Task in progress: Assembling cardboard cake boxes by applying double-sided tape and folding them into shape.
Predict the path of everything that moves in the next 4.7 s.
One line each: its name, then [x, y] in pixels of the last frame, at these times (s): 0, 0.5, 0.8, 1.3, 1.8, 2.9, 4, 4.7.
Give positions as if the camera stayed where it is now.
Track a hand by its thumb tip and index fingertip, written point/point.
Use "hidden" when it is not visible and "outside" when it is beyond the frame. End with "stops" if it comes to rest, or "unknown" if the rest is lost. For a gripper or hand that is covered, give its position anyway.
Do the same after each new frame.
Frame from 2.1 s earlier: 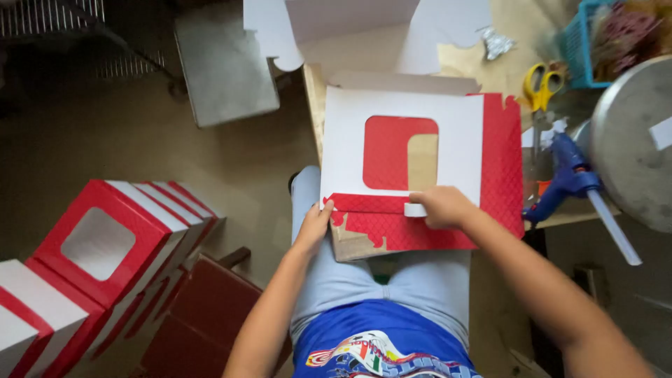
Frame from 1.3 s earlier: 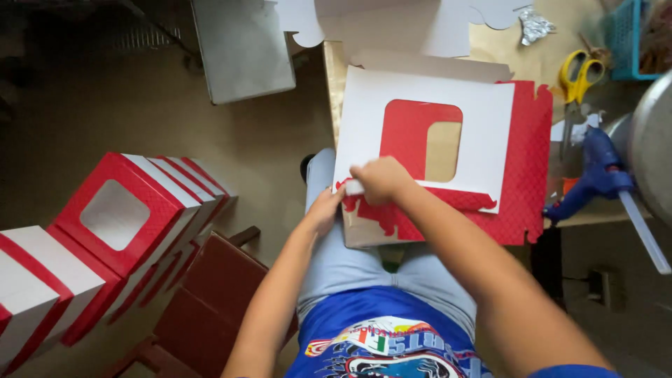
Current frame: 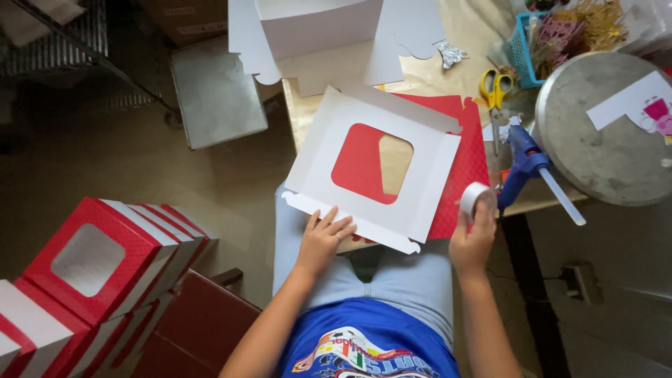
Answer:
white and red cardboard box lid with window: [372, 164] [345, 166] [358, 157] [335, 160] [352, 160] [345, 144] [365, 146] [369, 146]
roll of white double-sided tape: [477, 205] [473, 210] [455, 196] [458, 203] [458, 203] [463, 184] [459, 166] [459, 166]
left hand: [340, 235]/[353, 227] [269, 210]/[253, 193] [326, 208]/[294, 184] [300, 183]/[272, 156] [229, 146]/[175, 117] [317, 236]/[324, 213] [305, 204]/[297, 197] [316, 199]/[308, 193]
right hand: [463, 211]/[479, 197] [464, 218]/[476, 203] [444, 202]/[456, 187] [377, 213]/[372, 211] [384, 223]/[379, 214] [458, 204]/[466, 198] [368, 240]/[367, 214] [367, 240]/[367, 214]

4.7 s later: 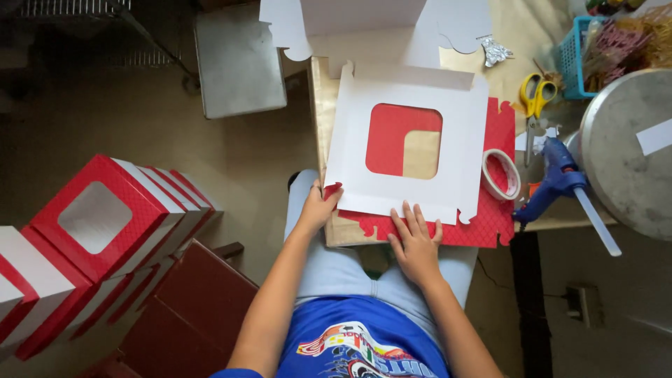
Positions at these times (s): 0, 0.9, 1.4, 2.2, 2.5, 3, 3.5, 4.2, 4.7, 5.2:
white and red cardboard box lid with window: [404, 141] [410, 137] [406, 141] [404, 131] [405, 133] [405, 134] [406, 130] [407, 121] [415, 130] [424, 138]
roll of white double-sided tape: [501, 174] [502, 174] [526, 161] [353, 194] [344, 196] [339, 198] [336, 198] [444, 266] [465, 263] [465, 252]
left hand: [341, 190]/[333, 182] [335, 162]/[329, 160] [334, 181]/[323, 178] [336, 184]/[339, 175] [334, 185]/[338, 177] [326, 185]/[334, 176] [326, 183]/[333, 171] [359, 212]/[364, 203] [372, 208]/[372, 187] [404, 230]/[423, 222]
right hand: [390, 238]/[394, 212] [492, 185]/[518, 168] [506, 173]/[517, 174] [345, 178]/[349, 185] [340, 188]/[343, 194] [335, 193]/[344, 198] [332, 194]/[337, 198] [452, 249]/[444, 262] [466, 250]/[459, 260] [458, 250]/[457, 259]

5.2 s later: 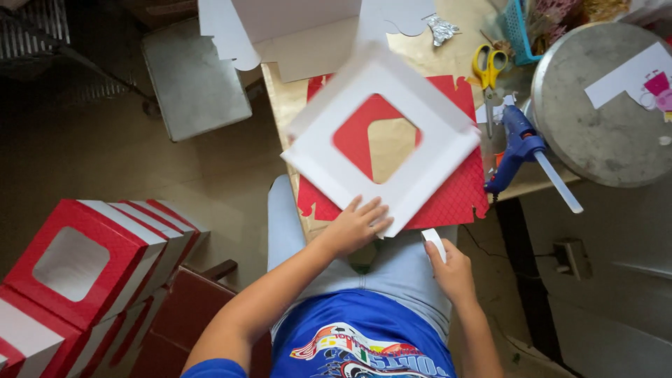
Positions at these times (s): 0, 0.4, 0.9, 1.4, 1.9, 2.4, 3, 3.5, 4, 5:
white and red cardboard box lid with window: [378, 139] [334, 152] [331, 155] [313, 167] [320, 147] [317, 147] [316, 146] [320, 144] [318, 142] [328, 146]
roll of white double-sided tape: [435, 246] [423, 241] [417, 245] [414, 225] [406, 208] [398, 207] [396, 204] [400, 209] [402, 195] [401, 194]
left hand: [374, 232]/[391, 222] [377, 240]/[383, 219] [384, 223]/[385, 207] [393, 200]/[384, 187] [390, 190]/[385, 171] [379, 206]/[369, 161] [380, 205]/[368, 159] [372, 210]/[388, 189] [374, 205]/[381, 183] [382, 208]/[388, 185]
right hand: [428, 244]/[430, 252] [417, 239]/[419, 244] [411, 244]/[413, 249] [413, 210]/[410, 223] [400, 186]/[398, 195] [393, 194]/[393, 200] [391, 198]/[393, 203] [396, 190]/[394, 201] [398, 184]/[401, 195] [395, 191]/[406, 198]

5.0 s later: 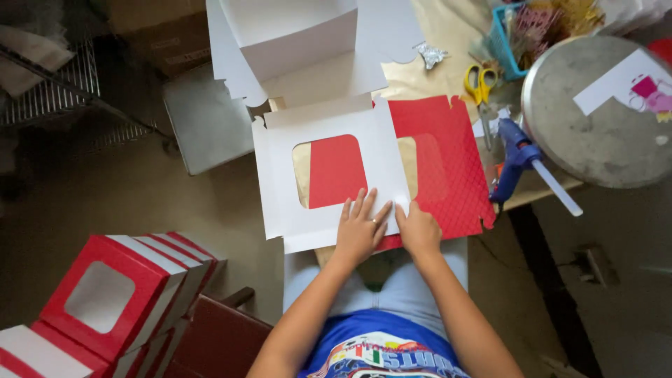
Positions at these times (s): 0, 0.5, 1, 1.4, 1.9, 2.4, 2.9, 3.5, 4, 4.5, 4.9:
white and red cardboard box lid with window: [330, 171] [326, 173] [328, 172] [327, 171] [338, 182] [362, 179] [357, 154] [350, 152] [347, 152] [359, 150] [360, 153]
roll of white double-sided tape: [403, 211] [404, 218] [407, 222] [452, 230] [470, 263] [455, 264] [460, 274] [437, 260] [427, 257] [358, 236] [352, 236]
left hand: [385, 226]/[390, 204] [384, 226]/[389, 203] [383, 225]/[389, 202] [364, 239]/[376, 220] [357, 266]/[364, 270] [387, 269]/[376, 230] [379, 251]/[369, 218] [381, 250]/[367, 228] [358, 225]/[352, 219] [344, 225]/[324, 206] [330, 228]/[325, 210]
right hand: [397, 209]/[409, 215] [401, 212]/[415, 217] [400, 219]/[415, 226] [450, 212]/[452, 219] [476, 244]/[464, 258] [460, 245]/[451, 258] [463, 255]/[454, 267] [442, 243]/[433, 254] [431, 241]/[423, 253] [351, 232]/[358, 235] [344, 232]/[357, 238]

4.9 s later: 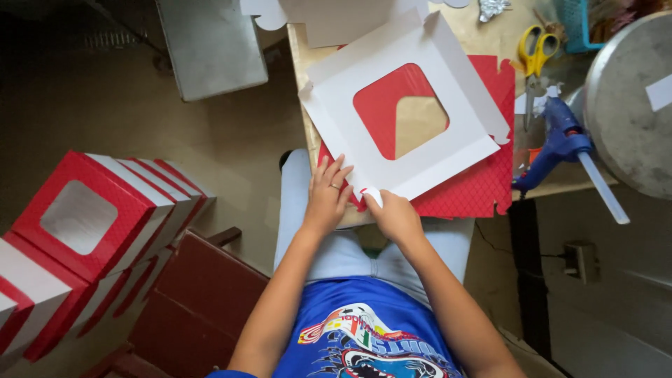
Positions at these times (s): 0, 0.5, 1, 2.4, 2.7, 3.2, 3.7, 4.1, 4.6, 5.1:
white and red cardboard box lid with window: [401, 111] [402, 112] [402, 108] [393, 102] [391, 96] [395, 97] [393, 97] [392, 98] [387, 98] [399, 109]
roll of white double-sided tape: [373, 201] [369, 202] [366, 203] [377, 199] [376, 196] [372, 192] [366, 194] [369, 196] [407, 239] [451, 251]
left hand: [352, 189]/[350, 168] [345, 195]/[347, 170] [346, 192]/[347, 167] [361, 200]/[343, 164] [362, 198]/[335, 158] [361, 210]/[335, 159] [362, 206]/[334, 159] [361, 206]/[328, 157] [365, 210]/[336, 162] [339, 191]/[347, 190]
right hand: [366, 196]/[377, 204] [361, 197]/[378, 205] [359, 201]/[377, 205] [367, 194]/[386, 206] [366, 189]/[384, 203] [363, 187]/[380, 197] [358, 192]/[376, 198] [363, 194]/[381, 199] [400, 227]/[406, 235] [456, 232]/[445, 239]

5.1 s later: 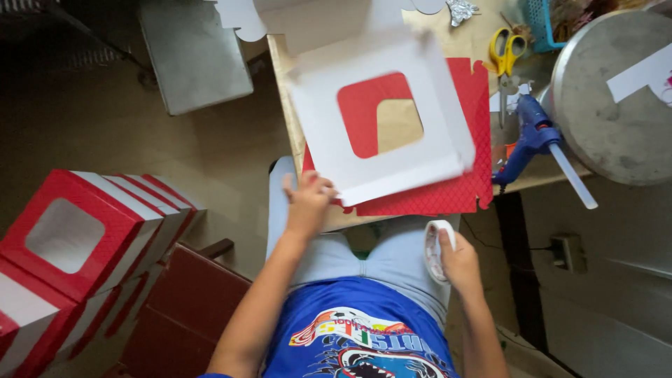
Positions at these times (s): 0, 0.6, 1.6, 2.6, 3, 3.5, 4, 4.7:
white and red cardboard box lid with window: [380, 116] [370, 146] [328, 133] stops
roll of white double-sided tape: [440, 251] [452, 249] [441, 224] [428, 243] [422, 238] [411, 255] [412, 217] [454, 238]
left hand: [328, 198]/[335, 196] [379, 266]/[403, 236] [415, 227]/[421, 210] [407, 232]/[415, 232] [404, 228]/[411, 227] [414, 240]/[420, 244] [409, 226]/[420, 221] [358, 204]/[349, 178]
right hand: [444, 232]/[434, 239] [449, 232]/[444, 241] [420, 243]/[432, 202] [451, 215]/[422, 211] [446, 213]/[420, 209] [441, 216]/[427, 213] [456, 215]/[453, 202] [494, 209]/[477, 234]

